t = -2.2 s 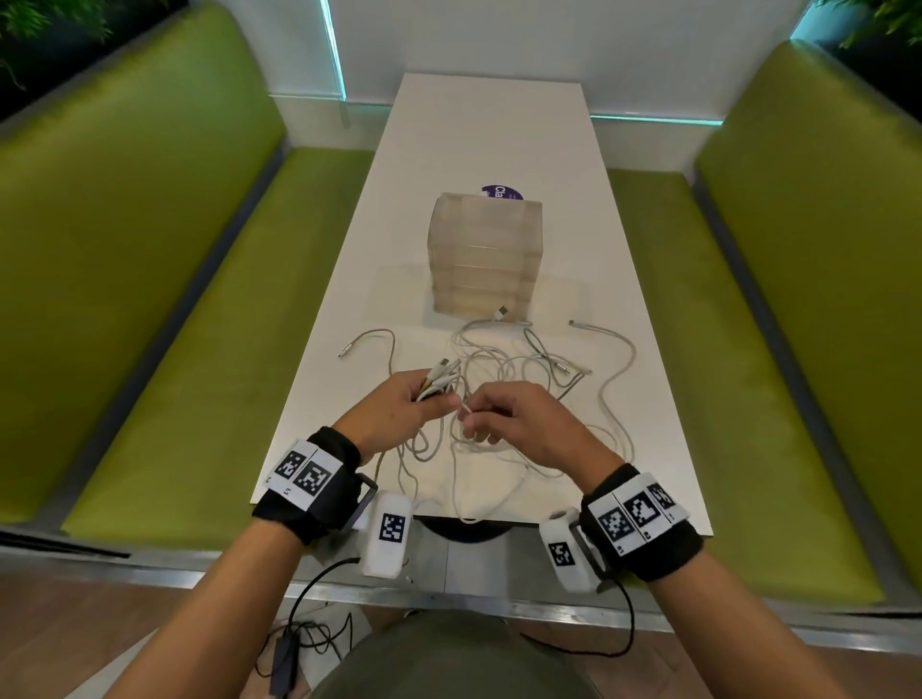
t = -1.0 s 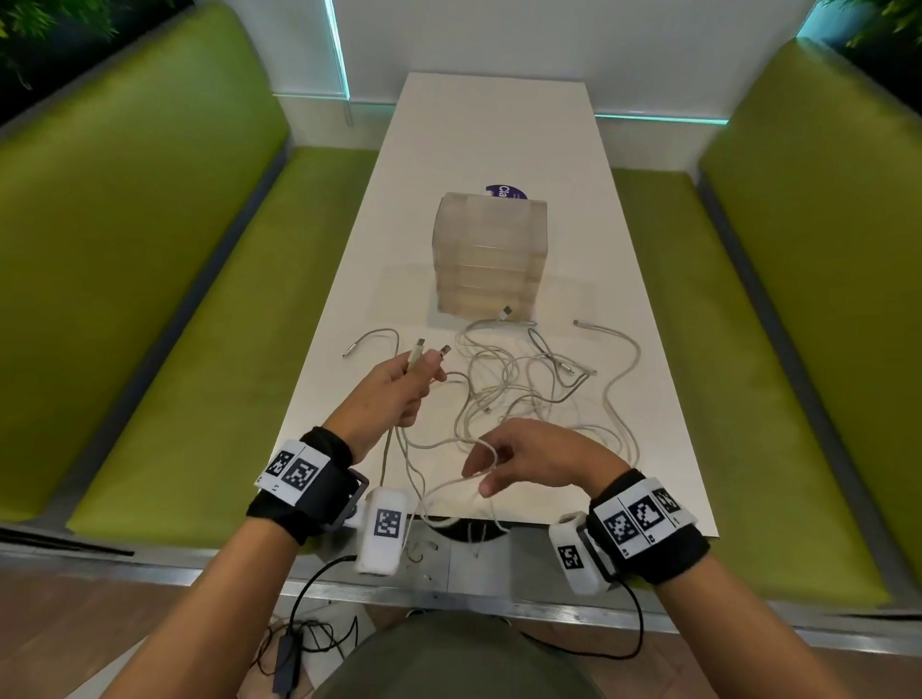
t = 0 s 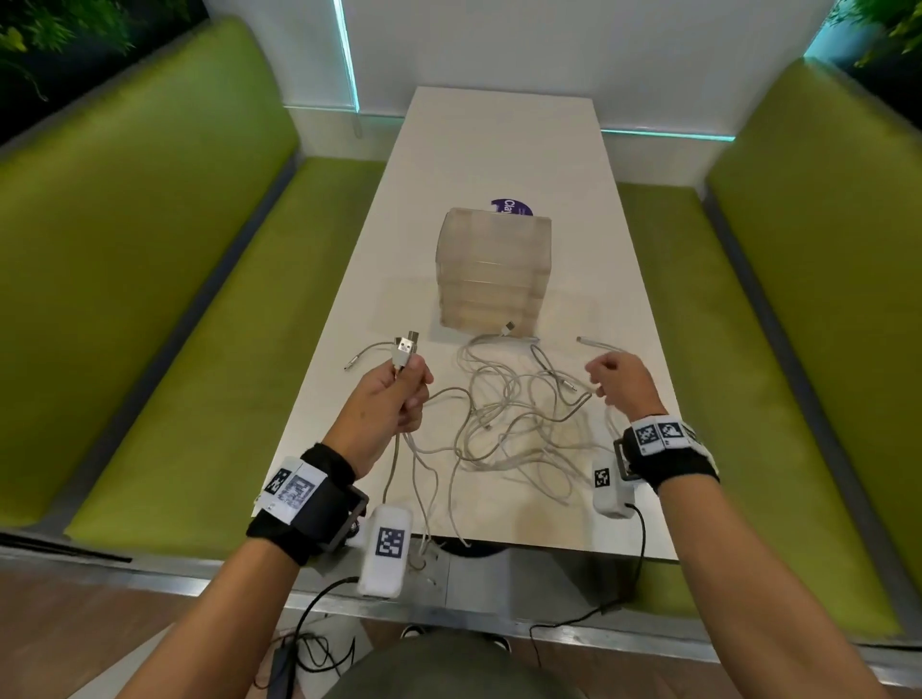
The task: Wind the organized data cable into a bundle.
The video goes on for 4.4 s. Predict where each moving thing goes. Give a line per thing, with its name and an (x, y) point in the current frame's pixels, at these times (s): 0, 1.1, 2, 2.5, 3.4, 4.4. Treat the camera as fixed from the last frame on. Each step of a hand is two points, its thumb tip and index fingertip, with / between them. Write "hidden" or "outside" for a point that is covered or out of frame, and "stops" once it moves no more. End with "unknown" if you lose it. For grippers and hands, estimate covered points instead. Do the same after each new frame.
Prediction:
bunch of white data cables: (402, 386) (428, 394) (374, 384) (417, 386) (336, 368) (359, 358)
gray data cable: (545, 404) (526, 438) (469, 466) (467, 439) (419, 387) (374, 367)
left hand: (415, 357)/(426, 383) (438, 353)/(459, 377) (361, 327)/(380, 353) (431, 348)/(454, 362) (321, 313)/(341, 331) (351, 308)/(371, 336)
right hand: (588, 366)/(586, 375) (517, 395)/(492, 382) (508, 421)/(503, 436) (466, 366)/(453, 388) (479, 376)/(476, 366) (426, 387)/(417, 344)

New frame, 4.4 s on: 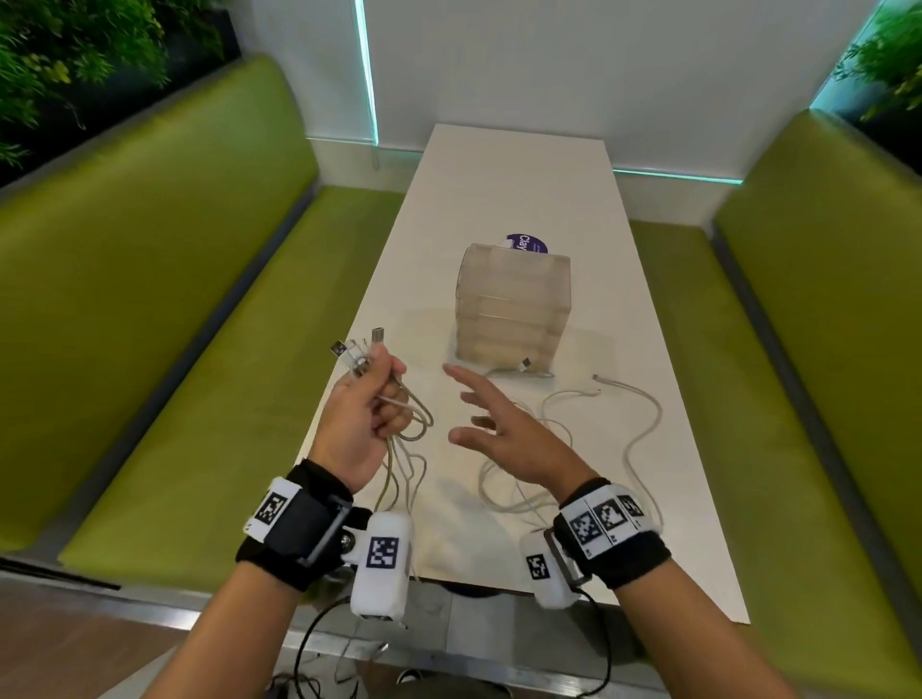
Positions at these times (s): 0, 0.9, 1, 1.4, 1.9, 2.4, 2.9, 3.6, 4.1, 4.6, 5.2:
bunch of white data cables: (383, 396) (441, 415) (445, 414) (340, 392) (438, 440) (400, 413) (345, 382) (395, 417) (444, 456) (419, 444) (408, 431)
gray data cable: (413, 418) (503, 491) (500, 490) (468, 424) (492, 505) (459, 434) (461, 406) (464, 446) (496, 492) (461, 523) (475, 516)
left hand: (378, 346)/(397, 375) (465, 398)/(468, 411) (468, 401)/(469, 412) (346, 348)/(349, 368) (461, 417)/(462, 439) (417, 371)/(428, 392) (355, 333)/(363, 360) (412, 373)/(419, 400) (471, 450)/(456, 474) (467, 432)/(441, 445) (439, 408)/(435, 415)
right hand: (447, 427)/(439, 382) (466, 378)/(470, 397) (468, 377)/(475, 389) (507, 452)/(508, 474) (466, 442)/(460, 466) (471, 458)/(467, 478) (493, 501)/(487, 514) (465, 508)/(453, 508) (492, 456)/(481, 460) (482, 566)/(474, 563) (486, 608)/(473, 610)

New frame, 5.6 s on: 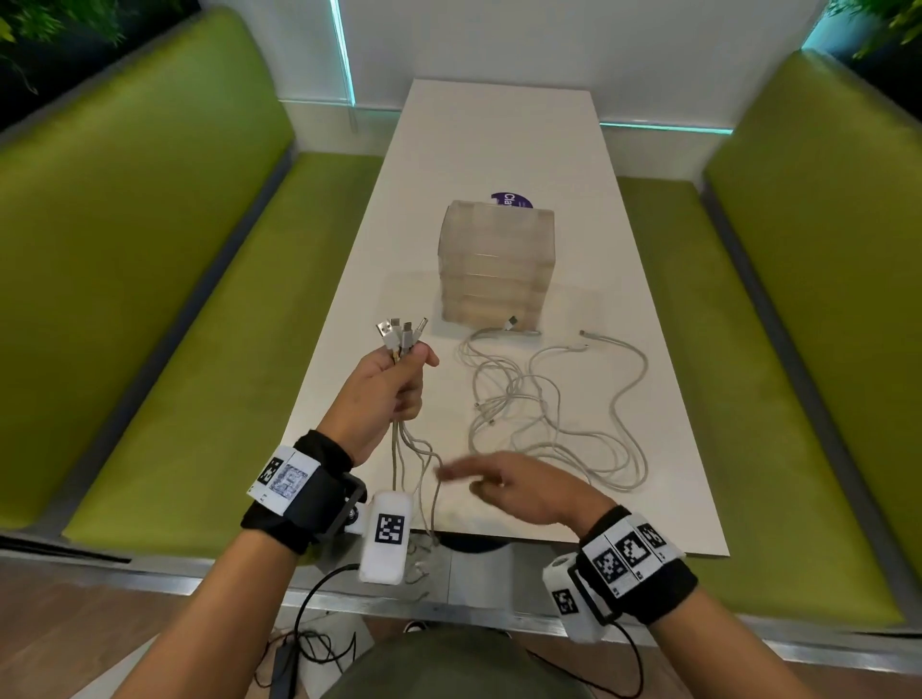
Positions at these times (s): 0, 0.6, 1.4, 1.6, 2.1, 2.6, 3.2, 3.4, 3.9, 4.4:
bunch of white data cables: (401, 382) (393, 388) (409, 379) (422, 374) (471, 376) (450, 376) (426, 385) (450, 387) (378, 368) (471, 396)
thick white data cable: (612, 405) (617, 397) (597, 424) (592, 430) (542, 423) (528, 430) (484, 402) (482, 392) (475, 377) (498, 402)
left hand: (419, 347)/(430, 367) (415, 353)/(422, 370) (429, 348)/(436, 365) (440, 342)/(451, 364) (476, 335)/(507, 339) (456, 339)/(480, 349) (428, 347)/(449, 355) (454, 349)/(476, 344) (358, 318)/(377, 326) (471, 352)/(502, 364)
right hand: (477, 486)/(435, 467) (609, 385)/(622, 382) (597, 371)/(606, 374) (617, 339)/(618, 338) (489, 366)/(493, 370) (458, 385)/(470, 381) (510, 350)/(497, 369) (477, 365)/(462, 376) (507, 397)/(512, 417) (494, 355)/(486, 372)

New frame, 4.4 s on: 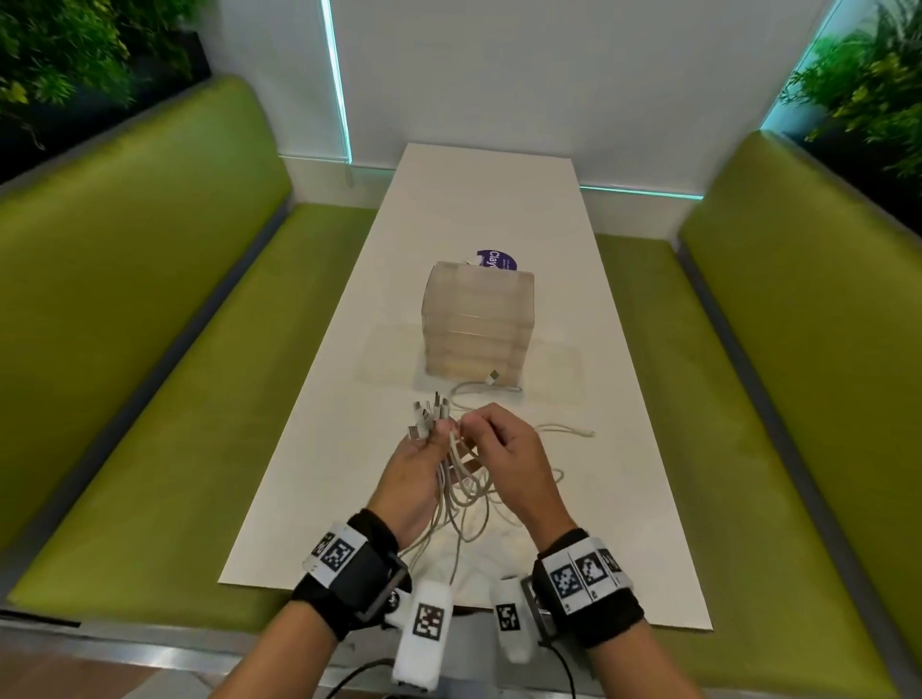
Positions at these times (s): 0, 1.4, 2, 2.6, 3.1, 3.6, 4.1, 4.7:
bunch of white data cables: (447, 461) (411, 464) (398, 474) (375, 468) (385, 465) (343, 462) (365, 479) (362, 475)
thick white data cable: (468, 476) (443, 441) (435, 451) (428, 432) (422, 444) (368, 427) (428, 462) (432, 468)
left hand: (447, 417)/(478, 429) (431, 431)/(441, 456) (415, 439)/(426, 446) (386, 427)/(405, 433) (399, 439)/(413, 438) (353, 428)/(369, 432) (383, 440)/(398, 450) (374, 435)/(391, 448)
right hand: (470, 420)/(463, 436) (435, 452)/(427, 461) (420, 472)/(432, 481) (449, 444)/(446, 459) (437, 464)/(439, 478) (438, 452)/(442, 411) (434, 461)/(429, 445) (458, 450)/(448, 449)

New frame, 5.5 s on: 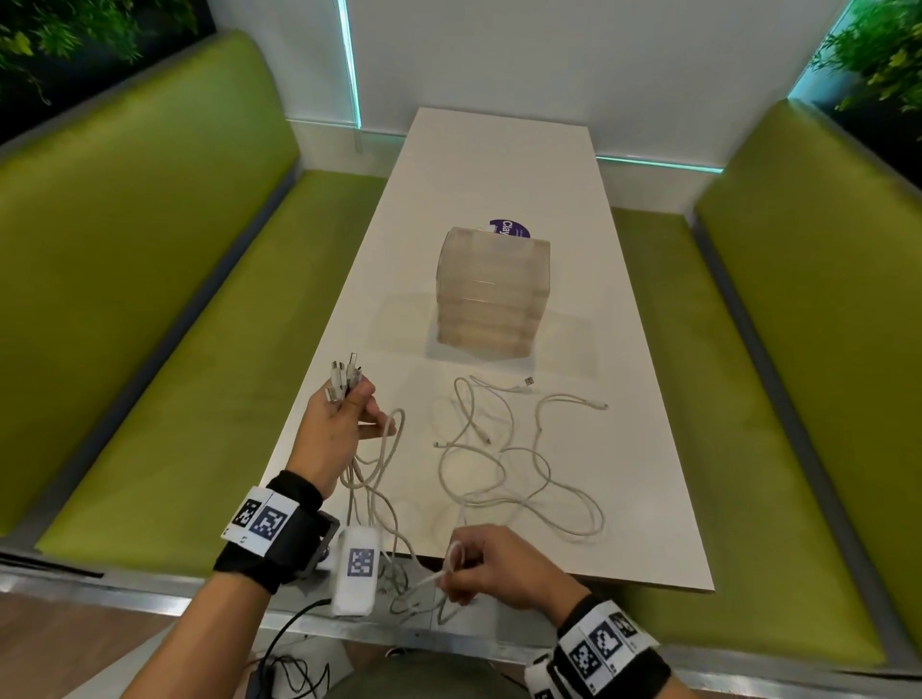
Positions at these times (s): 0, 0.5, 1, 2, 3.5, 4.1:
bunch of white data cables: (354, 428) (347, 421) (357, 422) (388, 410) (399, 411) (327, 391)
thick white data cable: (418, 569) (410, 507) hidden hidden hidden hidden
thin white data cable: (487, 414) (487, 414) (487, 414) (487, 369) (499, 403) (443, 379)
left hand: (366, 382)/(372, 394) (358, 371)/(364, 388) (372, 373)/(379, 393) (399, 369)/(415, 369) (396, 366)/(404, 362) (315, 334)/(328, 346)
right hand: (443, 580)/(452, 574) (469, 624)/(433, 583) (458, 470)/(441, 472) (491, 350)/(491, 352) (423, 432)/(437, 441) (456, 373)/(454, 390)

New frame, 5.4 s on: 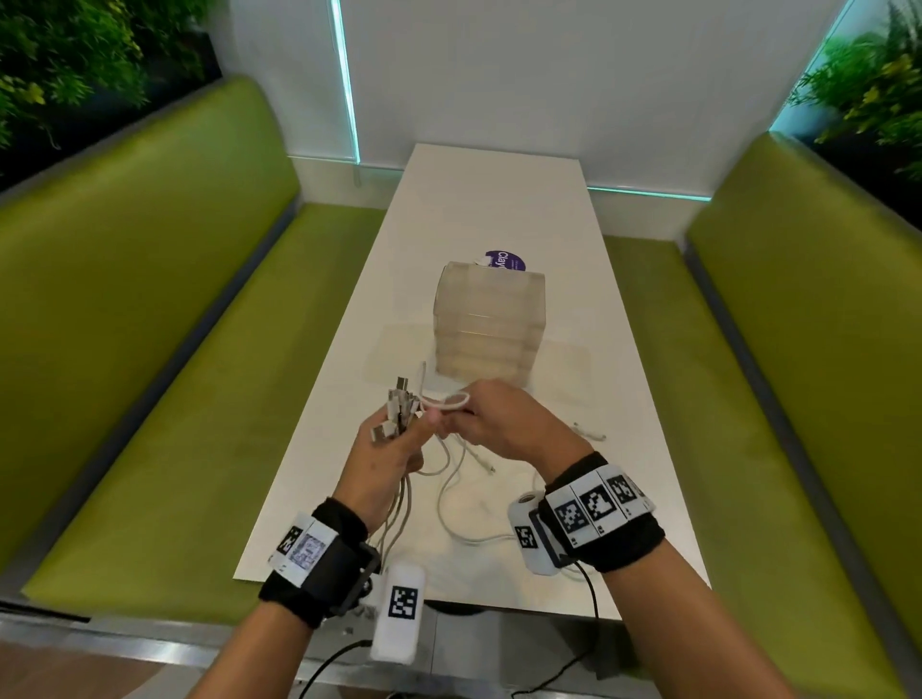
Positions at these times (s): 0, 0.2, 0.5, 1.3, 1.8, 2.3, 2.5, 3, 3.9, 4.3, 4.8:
bunch of white data cables: (402, 440) (398, 437) (324, 415) (342, 435) (356, 456) (385, 474) (372, 464) (379, 482) (365, 472) (360, 465) (409, 469)
thin white data cable: (447, 402) (428, 405) (431, 403) (451, 428) (411, 453) (452, 475) (446, 523) (487, 523) (426, 553) (423, 546) hidden
white data cable: (497, 538) (497, 538) (497, 538) (497, 538) (497, 538) (497, 538) (497, 538) (497, 538) (495, 537) (482, 549) (473, 575)
left hand: (443, 409)/(439, 415) (428, 406)/(420, 421) (326, 368)/(327, 382) (349, 384)/(348, 403) (378, 413)/(365, 432) (419, 436)/(411, 450) (399, 424)/(393, 438) (423, 454)/(415, 453) (394, 422)/(383, 441) (388, 421)/(385, 435) (453, 447)/(447, 447)
right hand: (435, 415)/(443, 439) (427, 437)/(447, 445) (518, 429)/(515, 442) (462, 513)/(462, 509) (508, 550)/(505, 496) (442, 572)/(441, 584) (438, 663)/(445, 680) (539, 502)/(524, 500) (485, 479)/(490, 467) (501, 429)/(486, 427) (429, 432)/(426, 422)

